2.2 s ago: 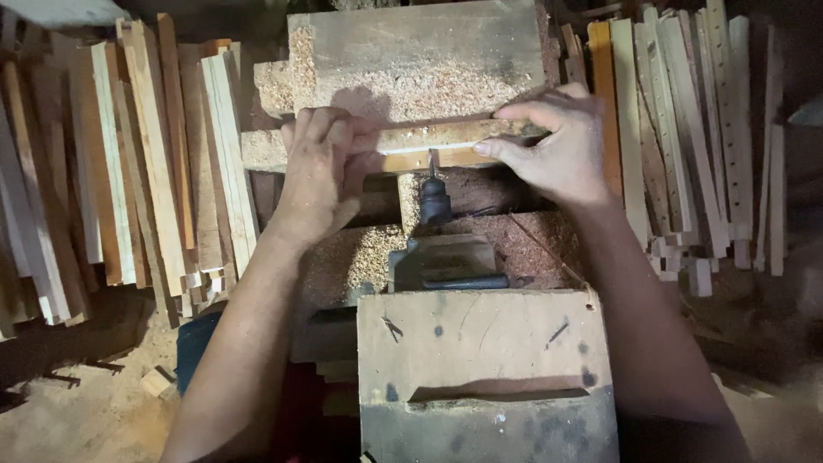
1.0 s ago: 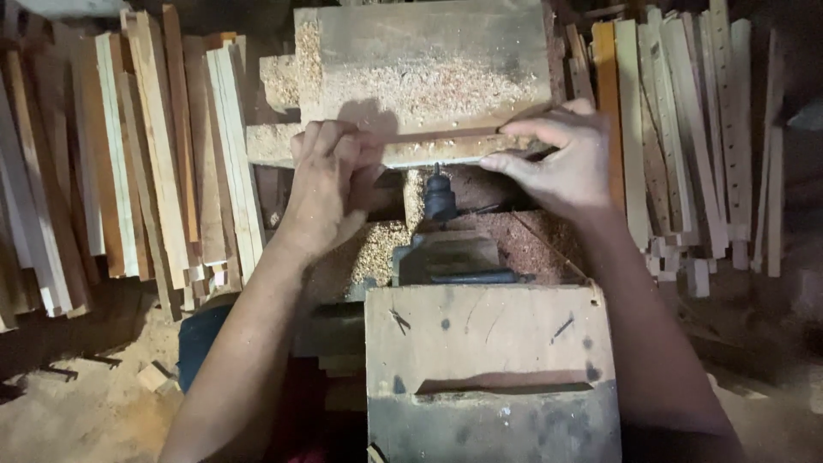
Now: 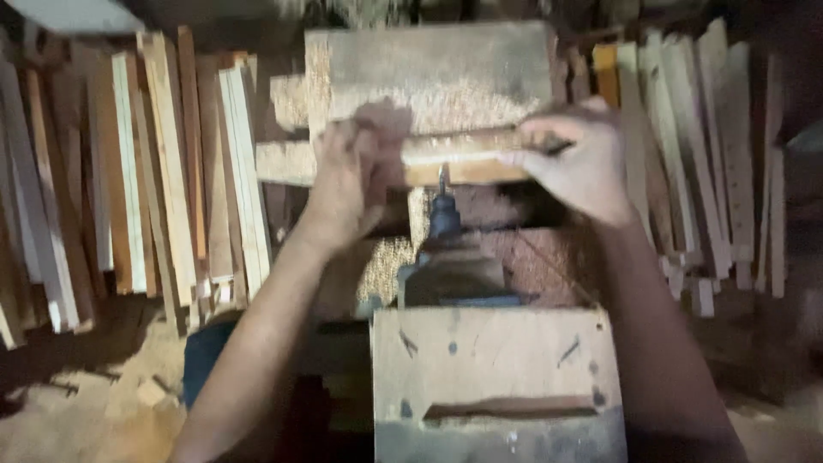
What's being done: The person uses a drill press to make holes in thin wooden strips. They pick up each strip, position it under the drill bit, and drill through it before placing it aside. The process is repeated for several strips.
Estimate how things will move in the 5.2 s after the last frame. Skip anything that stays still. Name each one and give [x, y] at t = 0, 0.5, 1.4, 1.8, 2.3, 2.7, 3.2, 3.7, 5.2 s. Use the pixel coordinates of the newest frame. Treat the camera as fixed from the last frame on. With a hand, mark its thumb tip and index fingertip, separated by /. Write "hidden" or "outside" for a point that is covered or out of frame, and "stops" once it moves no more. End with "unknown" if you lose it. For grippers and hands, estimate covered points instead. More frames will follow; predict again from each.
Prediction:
tan wooden strip with a white edge: [450, 147] [458, 149] [463, 161] [463, 162] [463, 168] [457, 130] [444, 126] [431, 142] [414, 154]
left hand: [360, 174]/[369, 117] [384, 207]/[401, 142] [395, 184]/[396, 178] [404, 184]/[397, 176] [397, 192]/[398, 178] [363, 149]/[370, 127] [350, 146]/[358, 121] [370, 172]/[380, 140] [377, 187]/[371, 159]
right hand: [511, 153]/[519, 134] [514, 157]/[529, 129] [510, 180]/[530, 151] [512, 179]/[531, 151] [513, 182]/[530, 147] [534, 133]/[549, 121] [508, 142]/[520, 112] [496, 158]/[507, 128] [481, 159]/[488, 133]

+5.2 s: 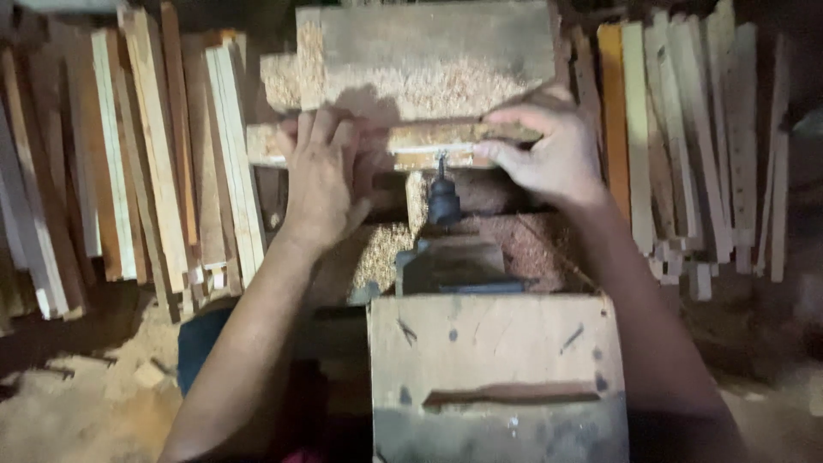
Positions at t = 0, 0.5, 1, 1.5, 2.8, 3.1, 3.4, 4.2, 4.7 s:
tan wooden strip with a white edge: [409, 138] [403, 135] [404, 149] [401, 155] [427, 142] [430, 132] [427, 146] [428, 156] [387, 129]
left hand: [370, 174]/[363, 143] [372, 162]/[363, 137] [370, 172]/[366, 156] [370, 174]/[364, 158] [382, 156]/[379, 144] [385, 153]/[386, 144] [390, 170]/[383, 154] [393, 171]/[388, 160] [355, 159]/[365, 135]
right hand: [480, 143]/[488, 116] [476, 146]/[485, 118] [471, 161]/[487, 131] [472, 163]/[485, 135] [492, 153]/[505, 122] [500, 138]/[511, 107] [493, 158]/[510, 129] [493, 167]/[507, 135] [490, 138]/[500, 105]

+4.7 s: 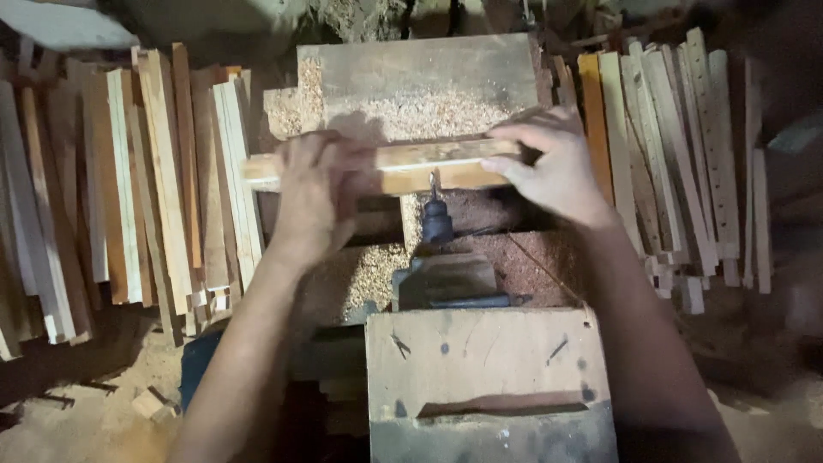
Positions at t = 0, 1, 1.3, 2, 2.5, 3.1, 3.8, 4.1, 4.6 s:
tan wooden strip with a white edge: [386, 159] [362, 175] [362, 174] [361, 173] [363, 184] [363, 192] [383, 165] stops
left hand: [357, 187]/[365, 166] [387, 184]/[392, 166] [398, 185]/[394, 168] [395, 186]/[386, 178] [398, 199]/[392, 180] [398, 202]/[397, 185] [383, 182]/[396, 158] [385, 187]/[392, 168] [370, 194]/[385, 154]
right hand: [481, 166]/[489, 136] [470, 177]/[476, 151] [470, 179]/[476, 152] [470, 177]/[476, 151] [472, 187]/[479, 162] [476, 195]/[481, 169] [483, 169]/[489, 142] [483, 175]/[491, 147] [488, 164]/[489, 144]

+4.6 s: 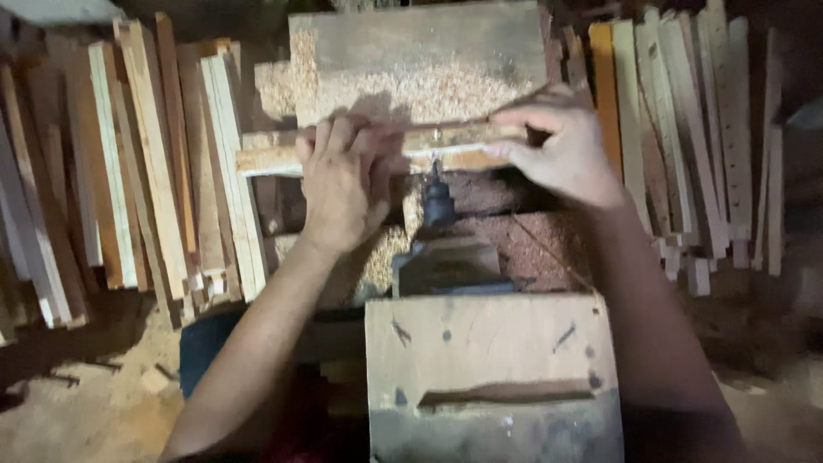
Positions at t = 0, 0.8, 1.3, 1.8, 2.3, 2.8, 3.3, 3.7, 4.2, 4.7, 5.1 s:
tan wooden strip with a white edge: [382, 147] [382, 164] [380, 143] [311, 151] [310, 160] [309, 160] [308, 169] [307, 177] [309, 174] [332, 152] [334, 158]
left hand: [368, 176]/[383, 134] [388, 177]/[386, 166] [387, 150]/[400, 141] [397, 161]/[393, 138] [399, 167]/[390, 147] [401, 164]/[387, 150] [398, 170]/[388, 160] [394, 180]/[390, 161] [401, 172]/[395, 162] [392, 163]/[384, 141] [397, 168]/[385, 147]
right hand: [492, 144]/[493, 123] [488, 170]/[498, 141] [484, 149]/[502, 116] [460, 152]/[455, 129] [455, 157]/[450, 134] [458, 154]/[451, 132] [457, 154]/[451, 133] [458, 169]/[451, 145] [461, 170]/[454, 144] [468, 148]/[461, 118] [468, 157]/[463, 128]

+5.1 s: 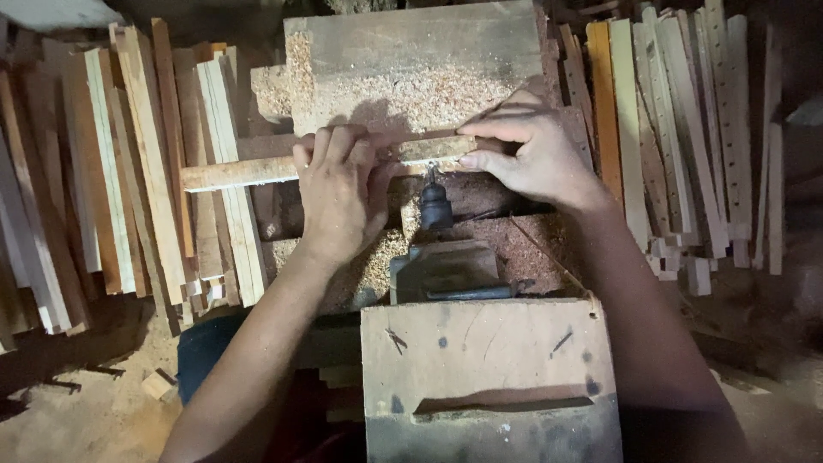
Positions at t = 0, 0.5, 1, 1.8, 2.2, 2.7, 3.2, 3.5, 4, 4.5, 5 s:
tan wooden strip with a white edge: [329, 163] [328, 160] [330, 166] [329, 185] [353, 136] [396, 120] [542, 84] [747, 135] hidden hidden hidden
left hand: [393, 172]/[381, 151] [389, 165]/[379, 150] [389, 175]/[373, 165] [392, 191]/[386, 169] [354, 130]/[355, 121] [303, 134]/[273, 102] [445, 108]/[424, 25] [746, 178]/[699, 193] [549, 82]/[536, 97] [202, 235]/[180, 246] [83, 295]/[118, 283]
right hand: [464, 160]/[459, 131] [465, 160]/[461, 131] [465, 162]/[460, 132] [468, 179]/[460, 152] [466, 135]/[472, 103] [510, 135]/[518, 103] [615, 162]/[631, 132] [743, 196]/[748, 203] [734, 191]/[744, 168] [233, 211]/[220, 169] [153, 230]/[125, 213]

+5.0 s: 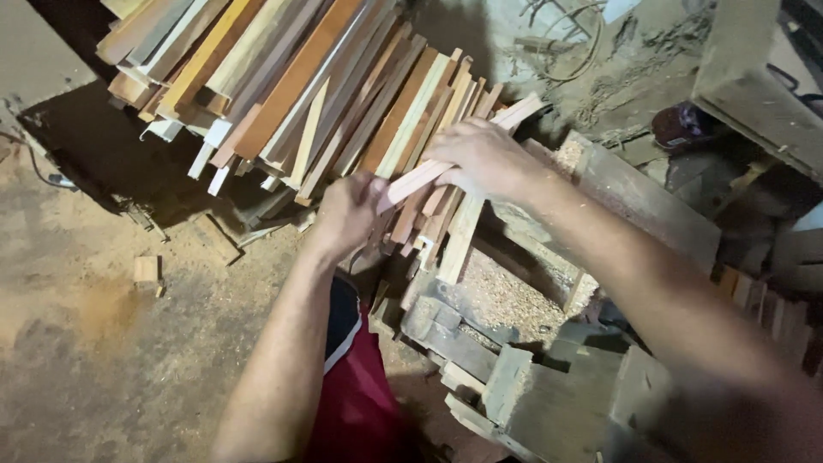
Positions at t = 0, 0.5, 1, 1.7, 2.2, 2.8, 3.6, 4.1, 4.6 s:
pale pink wooden strip with a pencil line: [457, 154] [606, 201] [707, 306] [717, 316] [712, 318] [697, 307] [693, 311] [687, 298] [686, 301]
left hand: [387, 195]/[392, 201] [505, 195]/[506, 161] [610, 261]/[623, 250] [621, 270]/[631, 260] [620, 272]/[632, 263] [594, 262]/[614, 250] [604, 270]/[611, 258] [596, 262]/[607, 248] [603, 264]/[617, 254]
right hand: [433, 186]/[423, 163] [576, 215]/[583, 183] [671, 306]/[692, 284] [660, 297]/[685, 288] [654, 299]/[678, 289] [649, 285]/[674, 278] [644, 291]/[667, 282] [658, 296]/[682, 285] [656, 299]/[680, 290]

